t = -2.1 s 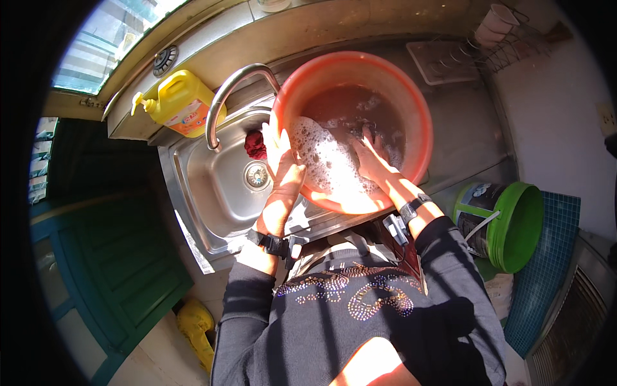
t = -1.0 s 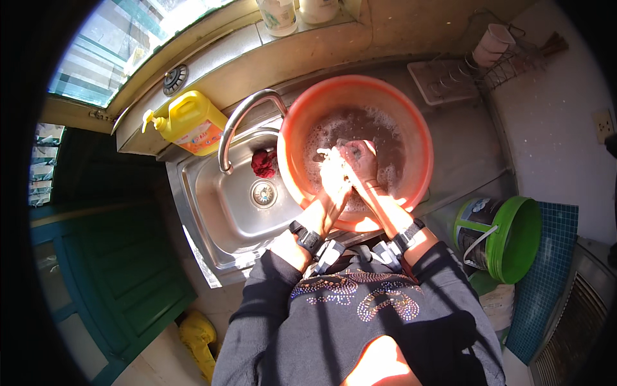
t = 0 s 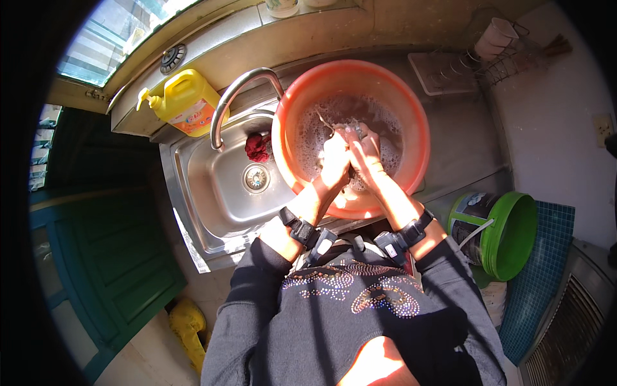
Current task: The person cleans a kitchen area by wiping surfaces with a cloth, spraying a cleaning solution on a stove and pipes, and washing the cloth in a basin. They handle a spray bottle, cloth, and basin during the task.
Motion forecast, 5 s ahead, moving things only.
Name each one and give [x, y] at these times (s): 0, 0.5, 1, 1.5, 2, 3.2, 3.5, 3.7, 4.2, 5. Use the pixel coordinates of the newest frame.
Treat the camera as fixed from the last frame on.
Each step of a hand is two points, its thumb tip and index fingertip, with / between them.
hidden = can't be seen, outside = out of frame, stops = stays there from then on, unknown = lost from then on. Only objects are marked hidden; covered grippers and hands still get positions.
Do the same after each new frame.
grey-mauve cleaning cloth: [350, 137] [371, 136] [362, 127] [348, 149] [345, 165] [336, 134] [340, 154] [342, 133] [352, 144] [355, 145]
left hand: [354, 141]/[358, 137] [332, 132]/[329, 138] [304, 123]/[298, 134] [332, 177]/[337, 152] [335, 163]/[330, 152] [325, 126]/[350, 131] [329, 120]/[348, 137] [343, 125]/[349, 140] [350, 129]/[347, 136] [320, 136]/[311, 126]
right hand: [342, 129]/[343, 132] [383, 120]/[375, 119] [412, 123]/[413, 124] [365, 160]/[354, 147] [357, 155]/[355, 154] [330, 124]/[330, 115] [331, 137]/[328, 122] [330, 127]/[332, 122] [356, 116]/[347, 117] [361, 159]/[367, 151]

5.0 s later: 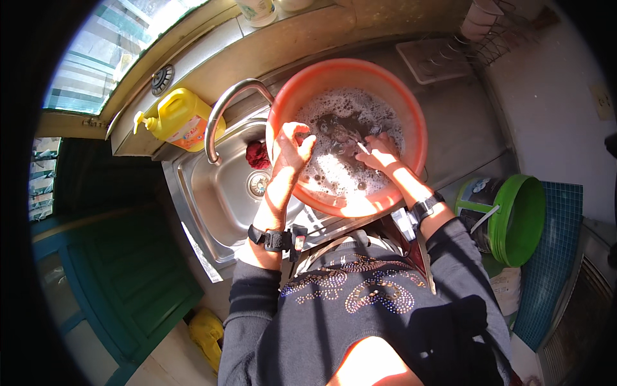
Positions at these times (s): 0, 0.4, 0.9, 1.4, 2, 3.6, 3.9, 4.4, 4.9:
grey-mauve cleaning cloth: [353, 143] [349, 154] [382, 145] [300, 155] [380, 147] [340, 143] [329, 152] [329, 153] [341, 150]
left hand: [315, 139]/[305, 129] [286, 155]/[262, 137] [282, 159]/[267, 140] [285, 155]/[276, 141] [296, 158]/[285, 143] [334, 174]/[333, 152] [315, 177]/[322, 157] [313, 135]/[328, 144] [334, 138]/[339, 142]
right hand: [361, 156]/[366, 148] [362, 163]/[359, 158] [396, 151]/[395, 147] [290, 140]/[288, 137] [383, 155]/[380, 143] [303, 146]/[307, 140] [302, 157]/[309, 137] [306, 146]/[310, 138] [331, 128]/[327, 133]

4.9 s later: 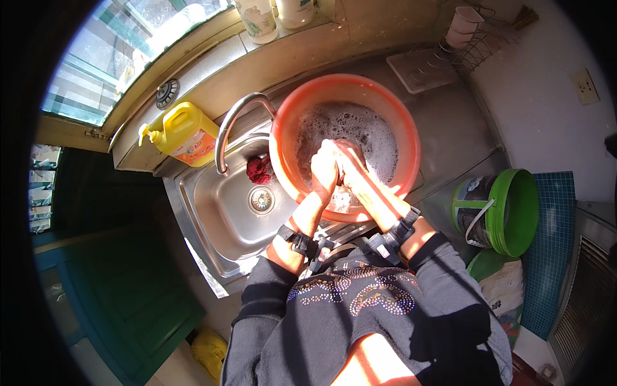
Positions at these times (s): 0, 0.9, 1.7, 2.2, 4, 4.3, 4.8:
grey-mauve cleaning cloth: [341, 160] [340, 150] [354, 156] [353, 160] [338, 157] [334, 157] [327, 150]
left hand: [334, 149]/[338, 153] [309, 150]/[307, 139] [329, 171]/[321, 153] [310, 142]/[334, 146] [331, 163]/[336, 160] [318, 160]/[324, 161] [313, 173]/[318, 154]
right hand: [330, 139]/[327, 144] [369, 138]/[368, 129] [362, 168]/[355, 153] [361, 133]/[348, 141] [307, 169]/[311, 158] [306, 161]/[311, 150] [310, 164]/[313, 142]

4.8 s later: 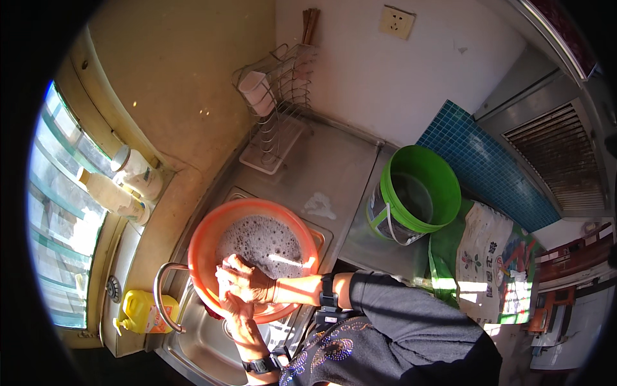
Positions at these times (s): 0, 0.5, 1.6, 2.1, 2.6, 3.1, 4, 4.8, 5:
grey-mauve cleaning cloth: [229, 276] [233, 286] [311, 193] [334, 188] [313, 201] [337, 230] [331, 290] [343, 327] [334, 360]
left hand: [227, 301]/[227, 283] [217, 288]/[229, 281] [249, 276]/[239, 259] [254, 334]/[246, 314] [272, 319]/[270, 299] [273, 335]/[270, 313] [217, 359]/[222, 352] outside outside
right hand: [229, 292]/[218, 276] [226, 296]/[220, 285] [305, 199]/[309, 177] [332, 184]/[334, 171] [322, 209]/[309, 207] [345, 231]/[340, 233] [335, 280]/[322, 278] [344, 315]/[328, 320] [338, 354]/[320, 356]

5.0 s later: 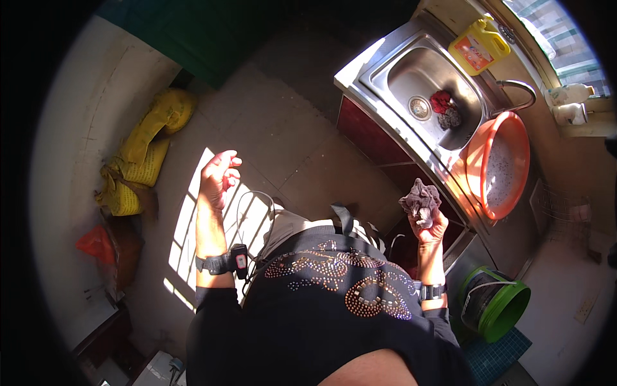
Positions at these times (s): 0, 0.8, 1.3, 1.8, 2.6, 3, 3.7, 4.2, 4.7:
grey-mauve cleaning cloth: [420, 203] [154, 205] [121, 227] [128, 274] [142, 339] [135, 331] [162, 371] outside outside
left hand: [226, 156]/[233, 156] [167, 287]/[170, 284] [185, 328]/[190, 327] [195, 351]/[199, 349] [202, 377]/[207, 374] outside outside outside outside
right hand: [437, 211]/[427, 190] [147, 195]/[151, 198] [115, 227]/[121, 233] [124, 275]/[126, 277] [139, 340]/[143, 340] [133, 332]/[137, 333] [160, 372]/[163, 373] outside outside

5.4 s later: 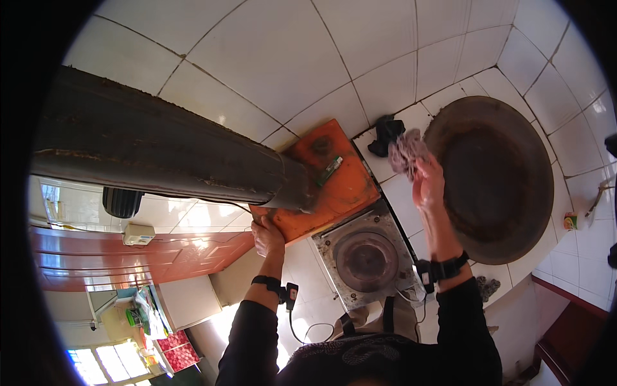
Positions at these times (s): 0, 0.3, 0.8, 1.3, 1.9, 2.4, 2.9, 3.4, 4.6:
grey-mauve cleaning cloth: [409, 152] [390, 111] [397, 109] [330, 108] [328, 121] [359, 109] [347, 114] [358, 112] hidden
left hand: [263, 215]/[255, 222] [264, 218]/[254, 224] [265, 218]/[253, 223] [267, 223]/[255, 225] [271, 222]/[257, 225] [272, 219]/[257, 224] [274, 218]/[259, 224] [280, 215]/[263, 221] [284, 215]/[267, 220]
right hand: [419, 167]/[417, 154] [403, 98]/[394, 94] [399, 87]/[393, 86] [330, 112]/[332, 113] [332, 124]/[332, 124] [357, 94]/[355, 95] [345, 102]/[344, 99] [351, 101]/[361, 100] [235, 73]/[224, 66]

